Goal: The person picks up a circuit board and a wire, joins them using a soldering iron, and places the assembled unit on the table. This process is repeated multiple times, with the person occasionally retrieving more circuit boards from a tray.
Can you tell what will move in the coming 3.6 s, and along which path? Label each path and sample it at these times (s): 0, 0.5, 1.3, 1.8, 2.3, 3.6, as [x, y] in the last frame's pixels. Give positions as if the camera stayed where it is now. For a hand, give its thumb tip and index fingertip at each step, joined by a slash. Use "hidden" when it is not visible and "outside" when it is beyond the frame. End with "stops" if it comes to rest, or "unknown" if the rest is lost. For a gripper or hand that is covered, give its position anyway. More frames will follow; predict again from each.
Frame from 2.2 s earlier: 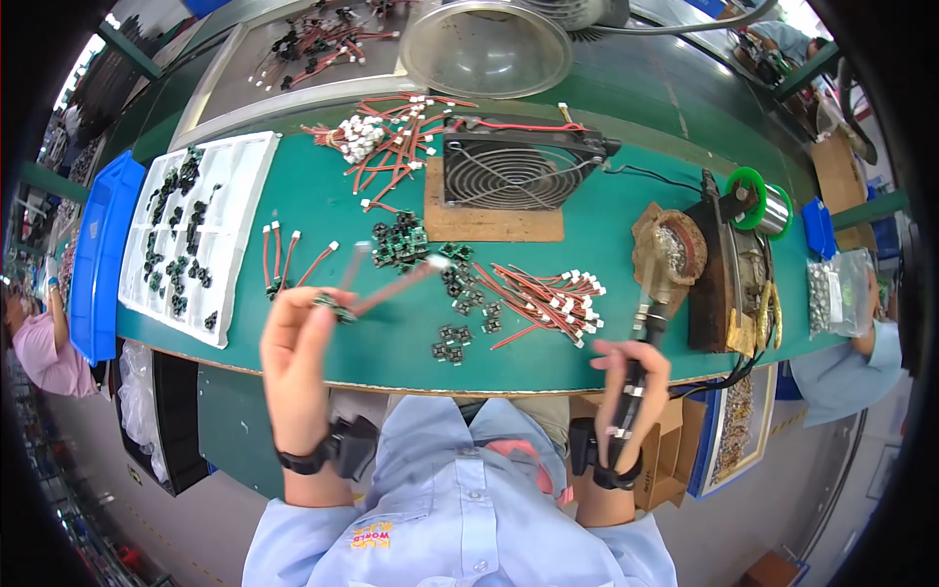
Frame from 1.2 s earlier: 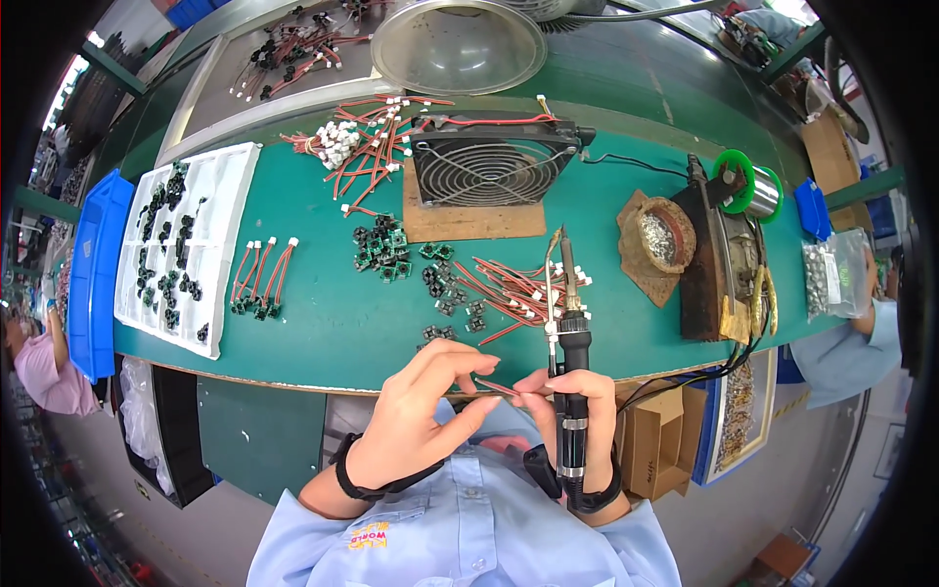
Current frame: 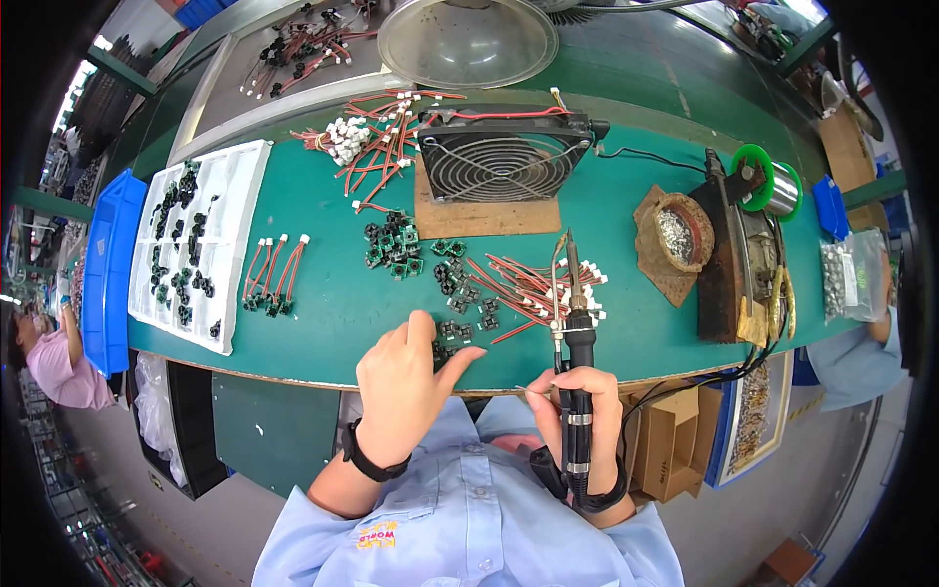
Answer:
black soldering iron: [580, 345] [571, 335] [551, 342] stops
small green circuit board: [439, 355] [489, 406] [481, 410] stops
red wire with white connector: [514, 389] [513, 402] [495, 421] stops
left hand: [451, 347]/[432, 336] [485, 415]/[492, 383] [464, 407]/[487, 392] stops
right hand: [535, 393]/[563, 376] [522, 407]/[564, 374] [493, 427]/[540, 397] [494, 426]/[542, 396] stops

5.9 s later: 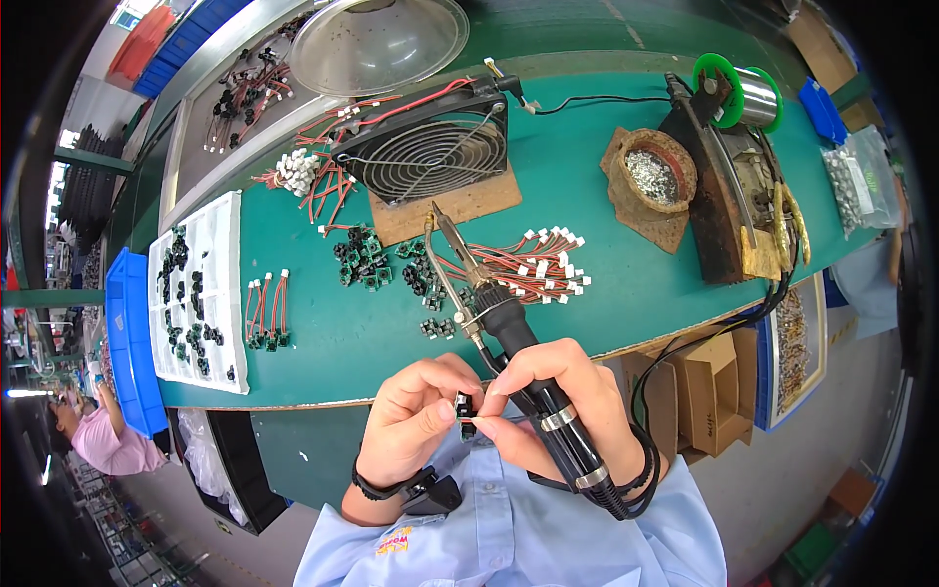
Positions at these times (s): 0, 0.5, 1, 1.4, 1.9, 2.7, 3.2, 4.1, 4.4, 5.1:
black soldering iron: [506, 323] [505, 324] [506, 325] [505, 324] [505, 323] [606, 339] [537, 423] stops
small green circuit board: hidden hidden [463, 413] [463, 412] [465, 413] [449, 378] [426, 348] stops
red wire with white connector: [471, 420] [470, 420] [471, 420] [471, 421] [472, 421] [502, 344] [460, 315] stops
right hand: [479, 422]/[509, 377] [479, 421]/[507, 379] [477, 424]/[508, 380] [476, 423]/[504, 381] [478, 422]/[506, 378] [559, 408]/[606, 350] [533, 462]/[537, 438] stops

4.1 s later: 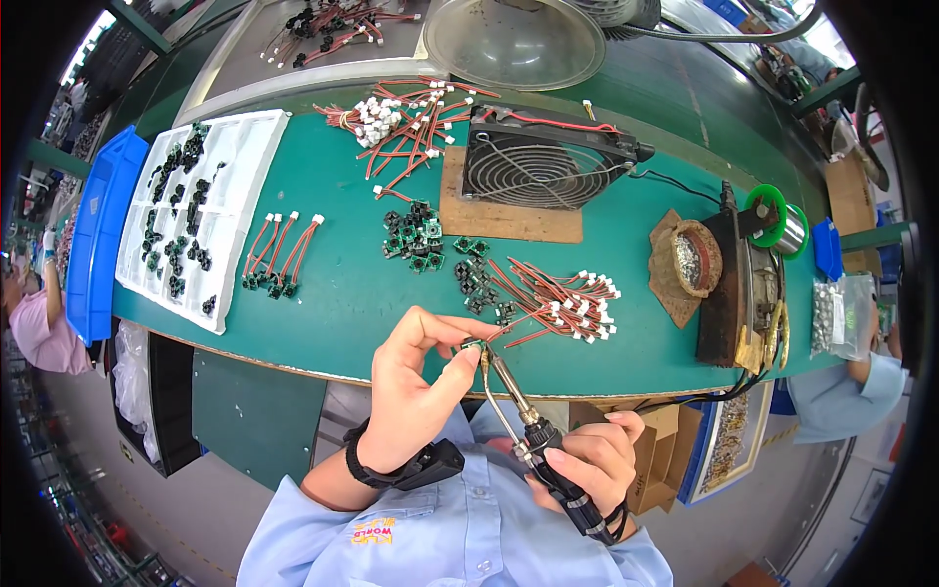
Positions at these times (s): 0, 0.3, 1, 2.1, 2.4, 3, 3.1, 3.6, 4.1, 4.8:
black soldering iron: [543, 439] [545, 438] [546, 439] [546, 447] [546, 447] [602, 438] [635, 426] [632, 342] [602, 321] [634, 374]
small green circuit board: [474, 348] [475, 347] [476, 350] [479, 353] [481, 351] [475, 359] [475, 369] [424, 369] [405, 366] hidden
red wire with white connector: [518, 321] [519, 320] [520, 325] [525, 326] [528, 332] [529, 338] [541, 354] [488, 349] [461, 339] [494, 397]
red wire with white connector: hidden hidden hidden hidden hidden hidden hidden hidden [537, 336] [549, 419]
left hand: [473, 350]/[460, 345] [475, 350]/[462, 345] [476, 353]/[463, 348] [477, 356]/[464, 350] [480, 354]/[466, 348] [466, 354]/[451, 348] [464, 358]/[452, 351] [417, 365]/[409, 355] [397, 361]/[384, 351] [498, 412]/[527, 391]
right hand: [528, 476]/[545, 453] [530, 475]/[541, 454] [533, 474]/[546, 455] [528, 484]/[552, 459] [530, 483]/[552, 461] [574, 477]/[612, 448] [594, 459]/[636, 433] [593, 361]/[617, 350] [571, 353]/[580, 334] [576, 429]/[621, 411]

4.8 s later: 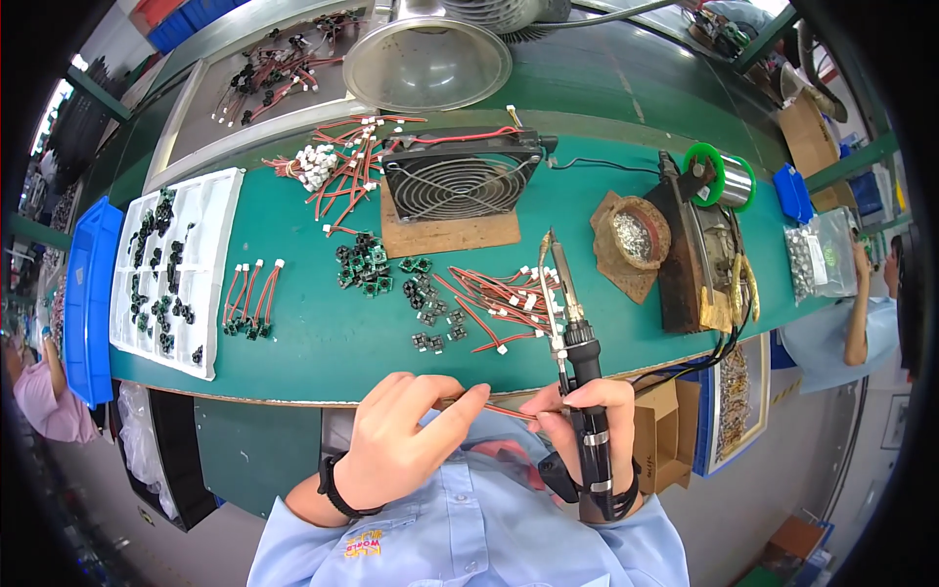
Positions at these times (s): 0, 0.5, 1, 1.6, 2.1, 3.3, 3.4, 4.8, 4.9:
black soldering iron: [582, 355] [535, 373] [566, 343] [518, 349] [511, 348] [505, 344] [505, 344] [571, 330] [597, 340]
small green circuit board: hidden hidden [443, 382] [446, 401] [445, 405] [446, 406] [446, 406] [443, 381] [429, 364]
red wire with white connector: [450, 398] [468, 390] [485, 382] [467, 398] [465, 401] [466, 402] [466, 402] [473, 359] [448, 338]
red wire with white connector: [506, 411] [501, 405] [508, 409] [462, 430] [465, 432] [462, 428] [462, 428] [500, 389] [486, 354]
left hand: [459, 412]/[477, 387] [474, 419]/[487, 399] [448, 397]/[445, 367] [423, 395]/[455, 383] [424, 398]/[457, 389] [424, 402]/[452, 388] [424, 402]/[453, 388] [438, 377]/[437, 372] [423, 365]/[420, 361]
right hand: [537, 417]/[573, 392] [511, 425]/[511, 406] [513, 415]/[563, 372] [468, 428]/[505, 392] [463, 435]/[497, 397] [466, 432]/[496, 385] [466, 433]/[495, 385] [509, 404]/[549, 359] [527, 417]/[577, 367]

